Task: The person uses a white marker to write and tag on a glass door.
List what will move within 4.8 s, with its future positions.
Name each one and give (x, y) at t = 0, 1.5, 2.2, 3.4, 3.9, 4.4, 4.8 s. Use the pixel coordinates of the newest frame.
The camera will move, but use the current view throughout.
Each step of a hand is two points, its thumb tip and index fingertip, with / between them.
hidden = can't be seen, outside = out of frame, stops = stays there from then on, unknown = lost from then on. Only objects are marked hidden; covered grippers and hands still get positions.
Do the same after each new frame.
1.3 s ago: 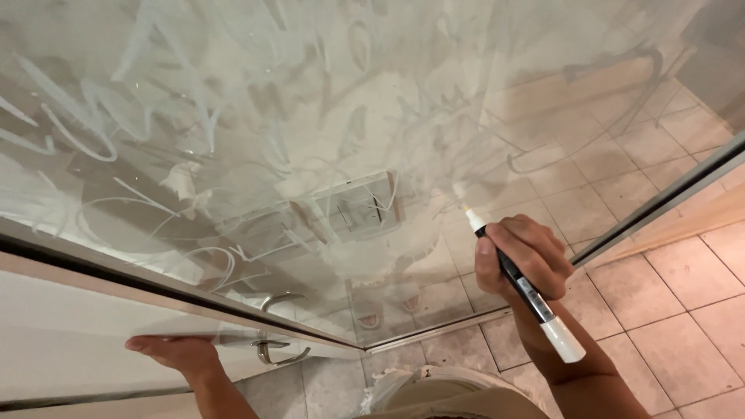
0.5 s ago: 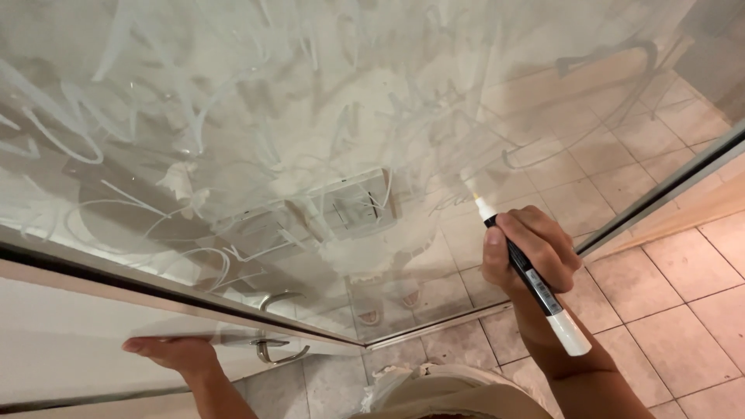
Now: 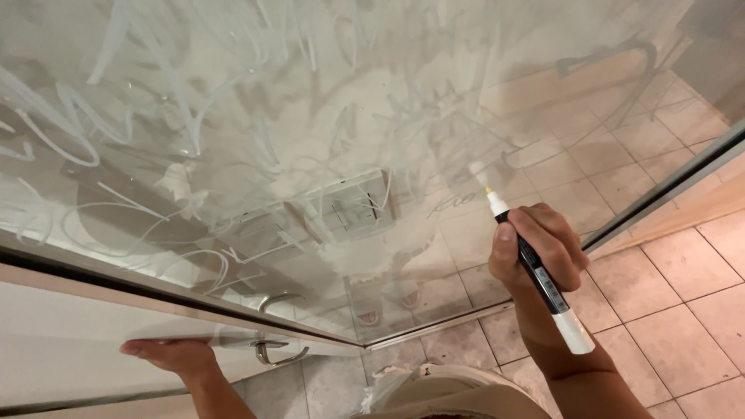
black and white paint marker: (540, 272) (533, 282) (554, 269) (545, 271) (574, 273) (576, 264) (575, 263)
left hand: (125, 354)/(137, 305) (125, 356)/(139, 298) (124, 352)/(133, 297) (125, 353)/(130, 310) (124, 356)/(131, 323) (123, 355)/(128, 306) (122, 355)/(130, 327)
right hand: (508, 225)/(516, 220) (498, 233)/(503, 231) (525, 219)/(535, 216) (515, 224)/(519, 220) (549, 224)/(552, 219) (551, 217)/(555, 211) (545, 215)/(550, 209)

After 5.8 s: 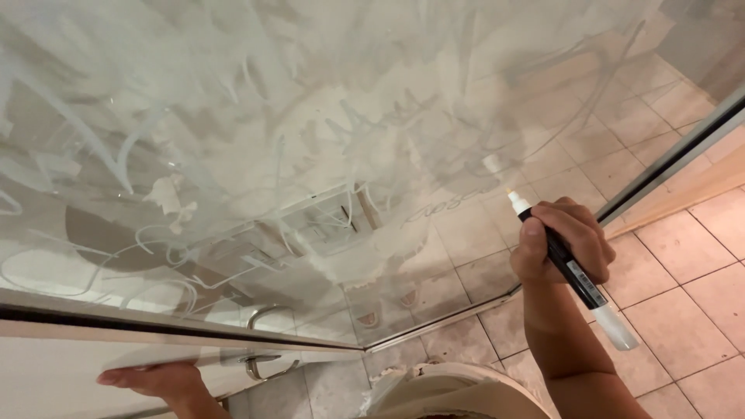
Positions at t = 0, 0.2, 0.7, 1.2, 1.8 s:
black and white paint marker: (569, 269) (571, 273) (613, 290) (587, 256) (574, 262)
left hand: (102, 384)/(106, 322) (100, 382)/(107, 314) (102, 384)/(114, 348) (104, 379)/(109, 358) (103, 380)/(103, 355)
right hand: (537, 220)/(545, 215) (537, 222)/(543, 219) (558, 222)/(555, 232) (539, 203)/(548, 195) (519, 207)/(525, 205)

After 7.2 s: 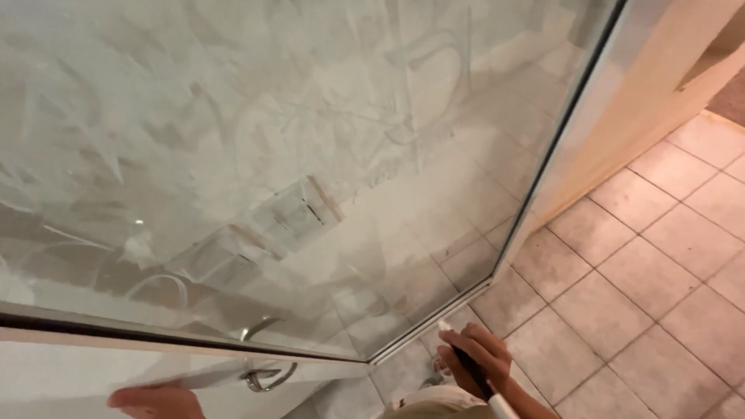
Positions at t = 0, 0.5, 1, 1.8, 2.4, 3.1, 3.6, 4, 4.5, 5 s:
black and white paint marker: (477, 376) (526, 300) (648, 119) (540, 146) (543, 145) (547, 143) (538, 148) (542, 148) stops
right hand: (439, 343)/(442, 335) (497, 268)/(498, 269) (563, 108)/(565, 106) (493, 126)/(499, 126) (496, 122)/(503, 121) (498, 123)/(504, 122) (490, 132)/(494, 129) (495, 127)/(499, 126) stops

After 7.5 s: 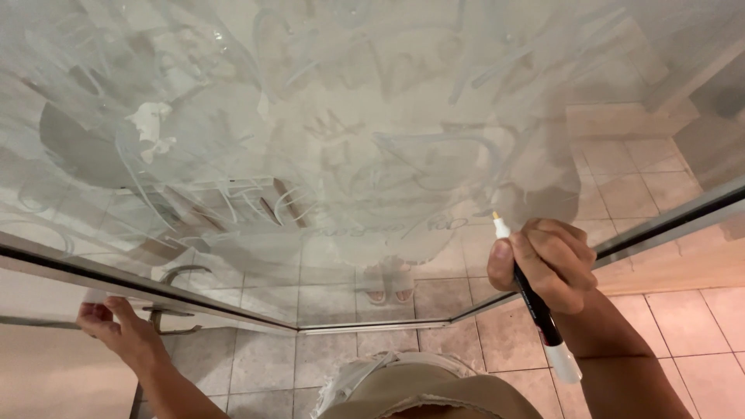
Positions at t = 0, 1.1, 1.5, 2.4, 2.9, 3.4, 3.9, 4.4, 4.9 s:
black and white paint marker: (536, 299) (534, 301) (534, 303) (535, 309) (569, 337) (602, 329) (574, 319) (558, 310) (572, 311)
left hand: (106, 298)/(97, 301) (108, 299)/(97, 301) (106, 298)/(96, 301) (106, 301)/(106, 304) (110, 303)/(96, 303) (141, 286)/(82, 309) stops
right hand: (509, 239)/(515, 244) (503, 242)/(510, 245) (502, 244)/(508, 247) (501, 249)/(508, 252) (538, 271)/(561, 294) (567, 286)/(591, 286) (534, 264)/(544, 260) (527, 252)/(539, 249) (556, 249)/(567, 247)

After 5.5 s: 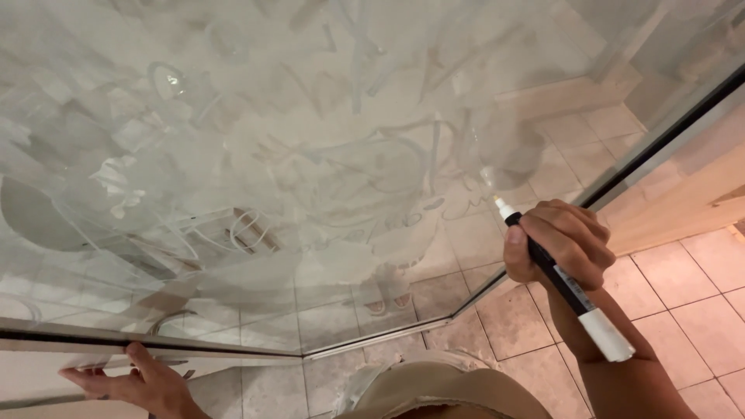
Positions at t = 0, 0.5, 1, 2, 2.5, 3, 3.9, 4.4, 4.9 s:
black and white paint marker: (562, 279) (614, 256) (646, 246) (679, 264) (538, 295) (553, 286) (570, 269) (641, 267) (585, 335)
left hand: (126, 340)/(67, 373) (126, 338)/(65, 372) (125, 342)/(64, 374) (128, 343)/(64, 378) (125, 344)/(65, 375) (126, 346)/(64, 378) (133, 346)/(69, 376) (129, 342)/(66, 378) (183, 354)/(146, 388)
right hand: (534, 218)/(545, 219) (572, 189)/(583, 193) (611, 187)/(621, 188) (640, 205)/(653, 200) (495, 250)/(502, 245) (524, 218)/(532, 217) (549, 223)/(547, 233) (621, 213)/(627, 212) (556, 298)/(565, 303)

